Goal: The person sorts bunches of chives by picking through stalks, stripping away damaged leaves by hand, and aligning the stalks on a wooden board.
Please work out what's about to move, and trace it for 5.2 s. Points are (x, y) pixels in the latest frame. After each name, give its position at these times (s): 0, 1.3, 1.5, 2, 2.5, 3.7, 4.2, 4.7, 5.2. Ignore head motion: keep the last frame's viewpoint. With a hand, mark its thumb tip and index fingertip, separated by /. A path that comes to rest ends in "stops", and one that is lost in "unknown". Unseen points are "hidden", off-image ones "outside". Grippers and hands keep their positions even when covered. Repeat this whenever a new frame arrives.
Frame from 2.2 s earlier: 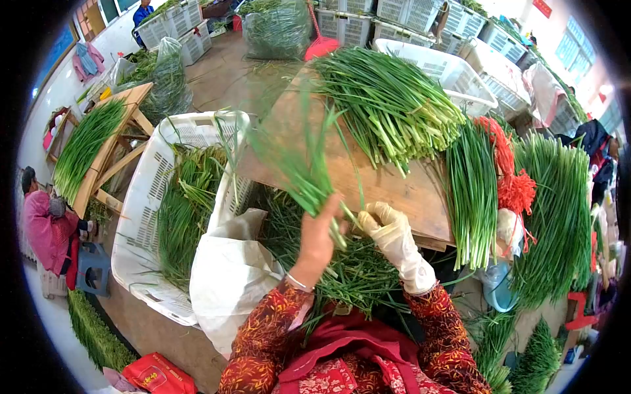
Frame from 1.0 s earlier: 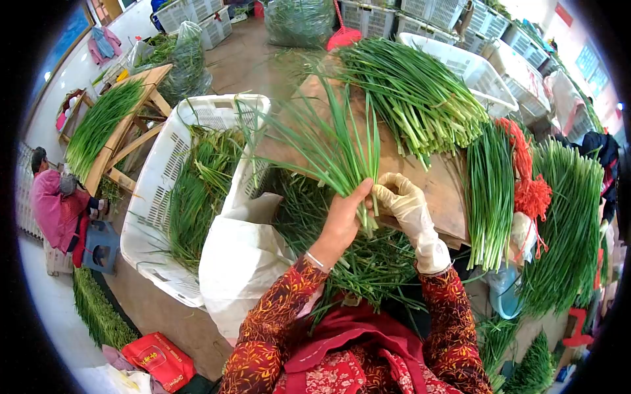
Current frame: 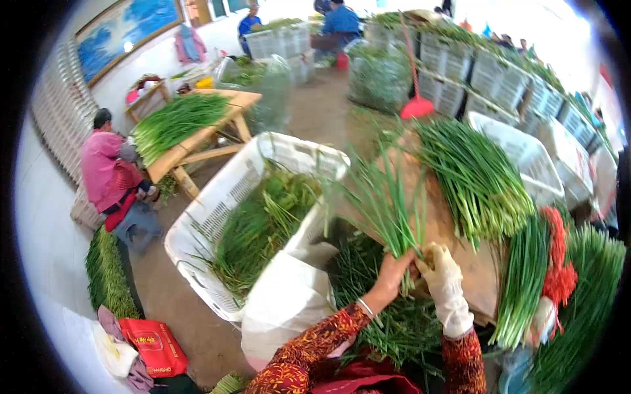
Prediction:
bunch of green chives: (392, 219) (370, 222) (393, 230) (417, 237) (397, 233) (394, 237) (377, 240) (395, 257) (370, 253)
left hand: (418, 254)/(420, 258) (405, 234)/(410, 231) (421, 250)/(425, 248) (439, 260)/(446, 263) (412, 263)/(418, 260) (402, 270)/(400, 278) (417, 271)/(418, 269) (409, 282)/(406, 286) (398, 274)/(399, 272)
right hand: (422, 268)/(431, 257) (467, 229)/(476, 230) (467, 245)/(469, 246) (437, 286)/(438, 283) (434, 264)/(431, 252) (419, 272)/(419, 271) (431, 278)/(435, 274) (369, 356)/(369, 345) (433, 301)/(428, 298)

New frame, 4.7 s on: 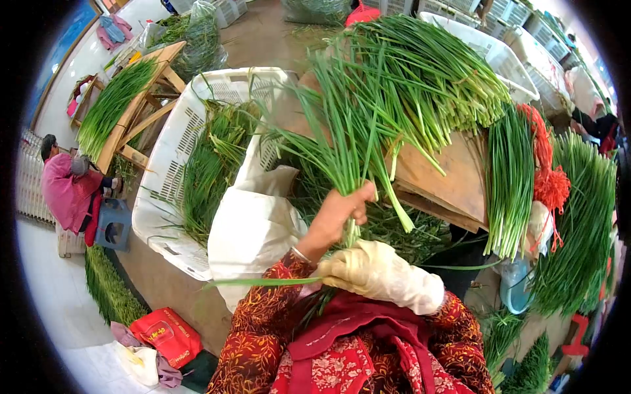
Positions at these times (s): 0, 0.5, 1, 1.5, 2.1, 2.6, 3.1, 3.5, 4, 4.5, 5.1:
bunch of green chives: (340, 156) (304, 157) (336, 150) (215, 126) (258, 131) (320, 145) (312, 148) (320, 139) (314, 139) (305, 134) (313, 140)
left hand: (365, 183)/(364, 188) (345, 175)/(348, 173) (381, 189)/(385, 182) (227, 124)/(243, 109) (295, 142)/(298, 140) (358, 167)/(357, 164) (351, 167)/(354, 167) (355, 172)/(353, 177) (341, 165)/(348, 166) (310, 154)/(321, 149) (356, 161)/(359, 159)
right hand: (337, 286)/(336, 272) (401, 203)/(395, 200) (400, 196)/(394, 195) (399, 267)/(400, 253) (481, 122)/(460, 130) (388, 196)/(379, 218) (391, 191)/(380, 212) (362, 215)/(373, 214) (378, 171)/(374, 165) (363, 185)/(369, 170) (405, 176)/(409, 178)

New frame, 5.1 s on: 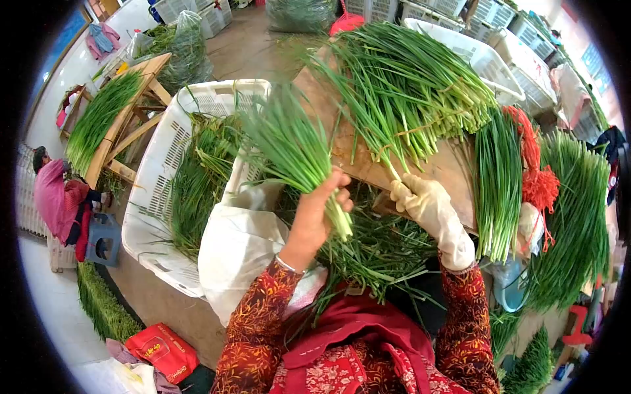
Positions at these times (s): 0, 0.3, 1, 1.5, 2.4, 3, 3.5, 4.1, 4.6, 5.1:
bunch of green chives: (301, 158) (329, 158) (330, 166) (323, 159) (326, 166) (319, 159) (322, 165) (326, 168) (341, 178) (320, 159)
left hand: (343, 178)/(346, 175) (373, 192)/(370, 186) (374, 192)/(372, 185) (368, 192)/(371, 188) (363, 199)/(368, 188) (353, 204)/(357, 197) (356, 204)/(360, 197) (364, 209)/(366, 201) (375, 204)/(385, 197) (360, 170)/(363, 156)
right hand: (393, 190)/(397, 192) (387, 211)/(384, 206) (381, 193)/(387, 185) (383, 174)/(378, 171) (407, 234)/(408, 214) (343, 83)/(340, 94) (429, 263)/(441, 252) (357, 66)/(355, 57) (378, 225)/(385, 217) (388, 247)/(380, 254)

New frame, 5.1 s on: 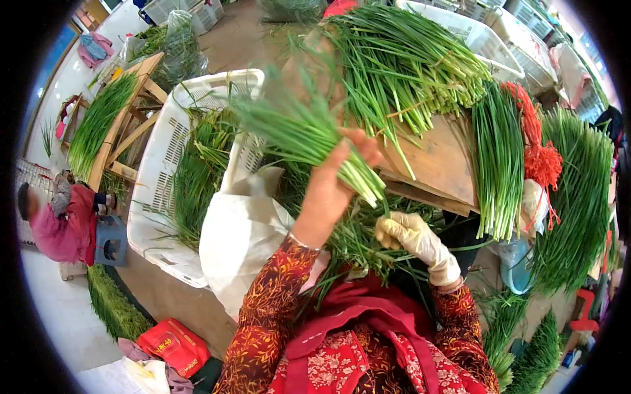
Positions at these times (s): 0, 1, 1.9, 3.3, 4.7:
bunch of green chives: (306, 138) (305, 136) (208, 137) (309, 133) (311, 136)
left hand: (347, 145)/(350, 132) (360, 163)/(362, 161) (230, 128)/(236, 114) (352, 156)/(361, 153) (362, 160)/(362, 154)
right hand: (383, 226)/(376, 233) (371, 105)/(372, 101) (529, 61)/(516, 50) (395, 184)/(397, 178) (385, 172)/(377, 176)

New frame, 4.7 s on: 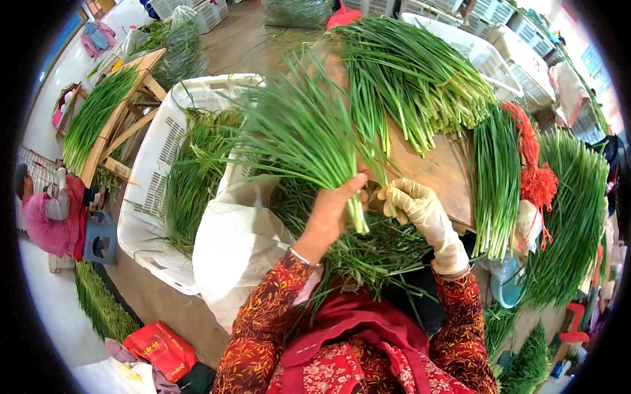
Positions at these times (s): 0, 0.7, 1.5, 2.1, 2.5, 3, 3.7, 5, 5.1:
bunch of green chives: (317, 150) (310, 149) (325, 154) (293, 148) (307, 153) (255, 146) (265, 156) (309, 155) (309, 148)
left hand: (369, 178)/(368, 172) (356, 175)/(354, 175) (367, 191)/(365, 190) (332, 165)/(333, 165) (352, 185)/(354, 174) (303, 153)/(311, 144) (329, 164)/(329, 159) (362, 184)/(363, 176) (359, 180)/(360, 172)
right hand: (390, 191)/(382, 195) (468, 241)/(466, 256) (418, 122)/(413, 136) (418, 269)/(412, 269) (360, 210)/(364, 204) (390, 143)/(395, 145) (384, 150)/(397, 150) (370, 184)/(374, 176) (376, 180)/(377, 173)

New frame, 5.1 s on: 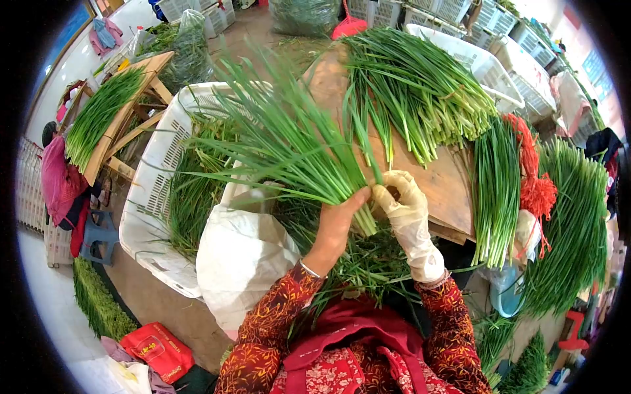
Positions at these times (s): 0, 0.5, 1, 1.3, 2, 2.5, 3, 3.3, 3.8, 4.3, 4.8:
bunch of green chives: (315, 160) (232, 157) (294, 156) (320, 162) (296, 158) (297, 161) (300, 158) (261, 152) (304, 151) (237, 134) (276, 141)
left hand: (362, 191)/(364, 184) (288, 150)/(292, 138) (358, 174)/(355, 167) (366, 186)/(375, 185) (350, 174)/(357, 168) (357, 178)/(355, 173) (356, 178)/(356, 166) (306, 155)/(311, 144) (374, 181)/(376, 172) (316, 152)/(308, 128) (336, 143)/(344, 127)
right hand: (379, 191)/(381, 185) (376, 193)/(385, 185) (379, 161)/(386, 157) (374, 214)/(371, 203) (404, 196)/(398, 192) (380, 199)/(384, 188) (378, 183)/(378, 179) (391, 240)/(385, 239) (389, 200)/(391, 186) (388, 271)/(390, 261) (368, 242)/(360, 254)

